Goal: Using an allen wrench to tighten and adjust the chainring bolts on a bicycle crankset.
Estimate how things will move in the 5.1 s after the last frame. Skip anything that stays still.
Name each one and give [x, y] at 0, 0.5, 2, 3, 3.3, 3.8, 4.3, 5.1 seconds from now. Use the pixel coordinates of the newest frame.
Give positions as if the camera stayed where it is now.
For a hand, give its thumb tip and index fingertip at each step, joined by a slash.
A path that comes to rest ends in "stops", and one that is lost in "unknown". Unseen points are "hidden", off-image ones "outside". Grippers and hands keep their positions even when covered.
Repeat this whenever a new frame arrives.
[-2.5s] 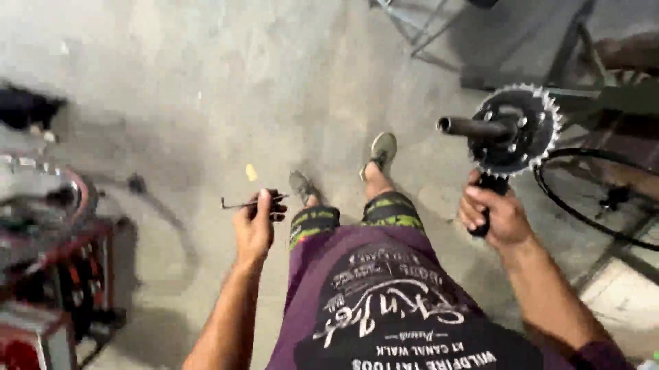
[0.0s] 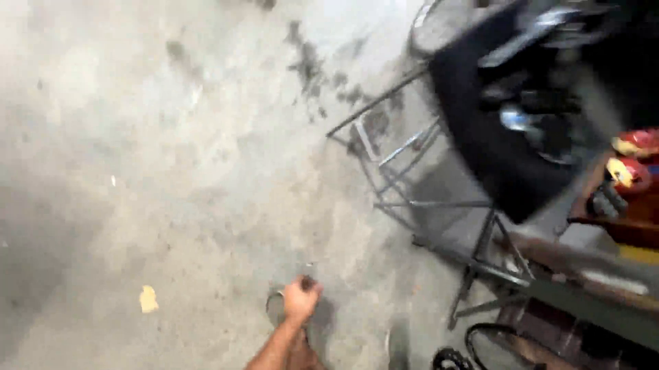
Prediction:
black bicycle crankset with silver spindle: [451, 362] [526, 306] outside outside hidden outside hidden outside
left hand: [321, 284]/[316, 283] [547, 191]/[522, 166] unknown
right hand: [445, 340]/outside [530, 358]/[521, 348] outside outside outside outside outside outside

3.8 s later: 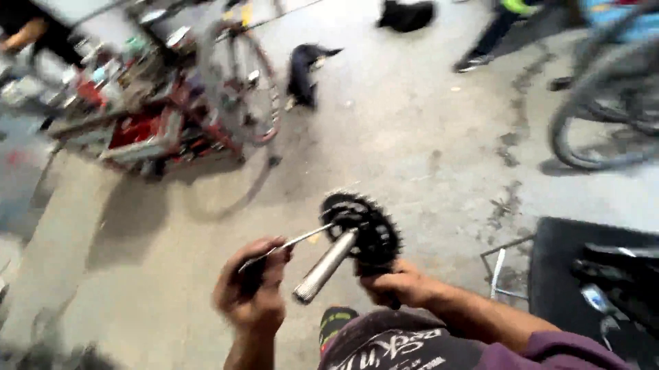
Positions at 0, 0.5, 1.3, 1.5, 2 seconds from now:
black bicycle crankset with silver spindle: [359, 234] [293, 231] [272, 250] [307, 226] [327, 253]
silver L-shaped allen wrench: [288, 245] [248, 234] [214, 264] [220, 261] [283, 269]
left hand: [278, 255]/[267, 249] [217, 259]/[225, 240] [203, 274]/[213, 266] [204, 287]/[214, 273] [268, 263]/[274, 285]
right hand: [364, 282]/[368, 279] [302, 266]/[301, 258] [300, 260]/[299, 257] [322, 245]/[327, 223] [351, 262]/[346, 253]

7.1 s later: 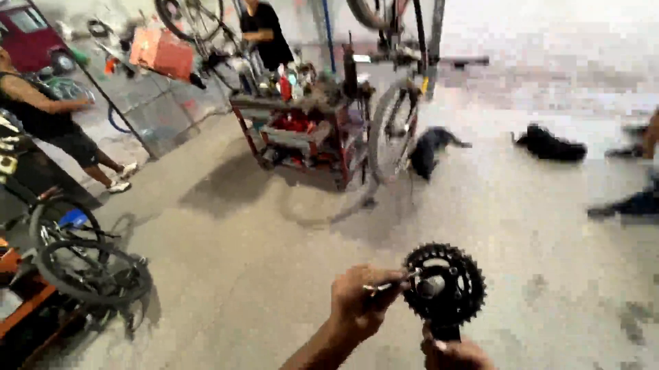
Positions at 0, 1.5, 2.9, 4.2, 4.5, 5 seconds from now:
black bicycle crankset with silver spindle: [443, 288] [459, 338] outside outside outside [515, 293]
silver L-shaped allen wrench: [389, 284] outside [480, 321] [553, 313] [539, 312] [497, 295]
left hand: [406, 283]/[403, 279] [456, 342]/[453, 341] [521, 360]/[501, 342] [571, 344]/[563, 328] [537, 337]/[548, 322] [479, 301]/[491, 306]
right hand: [439, 346]/[429, 337] outside [536, 367]/[532, 358] outside outside [496, 329]/[486, 340]

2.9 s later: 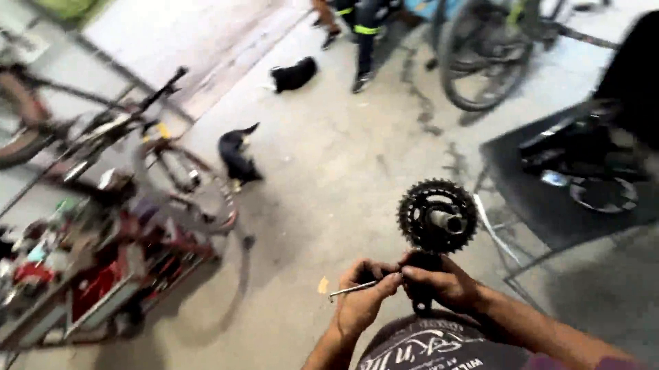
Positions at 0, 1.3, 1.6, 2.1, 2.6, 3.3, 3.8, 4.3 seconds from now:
black bicycle crankset with silver spindle: [437, 220] [558, 160] [445, 171] [352, 239] [318, 280] [336, 234] [347, 228] [348, 232]
silver L-shaped allen wrench: [357, 288] [383, 212] [376, 226] [337, 275] outside [316, 250] [336, 232] [352, 230]
left hand: [398, 278]/[379, 282] [406, 219]/[397, 210] [390, 243]/[386, 225] [335, 295]/[343, 286] outside/[250, 369] [322, 246]/[305, 250] [342, 240]/[312, 236] [346, 263]/[336, 238]
right hand: [407, 270]/[401, 265] [523, 186]/[517, 188] [452, 204]/[440, 203] [370, 276]/[375, 289] [345, 316]/[338, 324] [361, 267]/[376, 283] [374, 261]/[370, 268] [375, 265]/[372, 270]

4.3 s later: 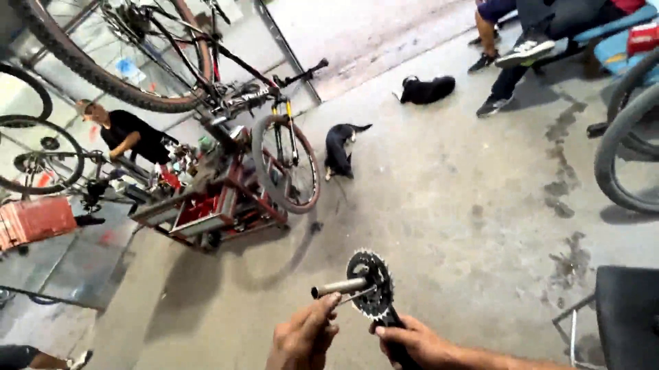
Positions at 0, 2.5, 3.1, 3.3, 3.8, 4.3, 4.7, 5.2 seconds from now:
black bicycle crankset with silver spindle: [369, 286] [416, 281] [440, 273] [431, 266] [419, 258] [400, 264] [387, 263] [356, 273]
silver L-shaped allen wrench: [352, 297] [382, 287] [391, 292] [386, 285] [380, 279] [363, 288] [334, 286] [278, 301]
left hand: [332, 324]/[333, 298] [364, 289]/[357, 279] [365, 291]/[368, 288] [375, 296]/[372, 286] [356, 278]/[368, 298] [330, 309]/[355, 292] [301, 289]/[313, 284] [289, 302]/[295, 295]
right hand: [376, 331]/[373, 333] [406, 321]/[408, 301] [436, 309]/[448, 301] [426, 309]/[427, 295] [413, 296]/[414, 285] [393, 298]/[395, 291] [373, 290]/[377, 282] [345, 306]/[354, 305]

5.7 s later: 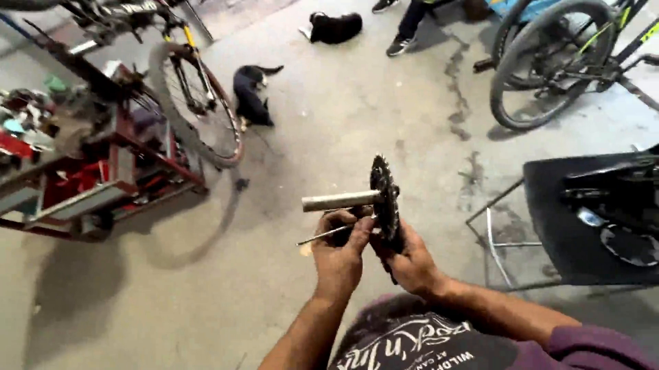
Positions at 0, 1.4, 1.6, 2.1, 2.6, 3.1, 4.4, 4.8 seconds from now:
black bicycle crankset with silver spindle: [384, 199] outside outside [634, 231] [392, 216] [341, 199] [328, 219] [329, 188]
silver L-shaped allen wrench: [329, 233] [585, 220] [609, 227] [487, 205] [349, 216] [314, 181] [353, 164] [338, 155]
left hand: [368, 218]/[354, 221] [614, 241]/[608, 236] [628, 238]/[603, 229] [490, 211]/[492, 210] [357, 216]/[346, 206] [324, 186]/[302, 174] [387, 192]/[366, 172] [323, 160]/[312, 173]
right hand: [374, 238]/[375, 238] [658, 358]/[653, 359] [656, 357]/[654, 351] [600, 268]/[578, 256] [406, 259]/[397, 271] [373, 233]/[359, 244] [366, 223]/[363, 237] [356, 214]/[347, 217]

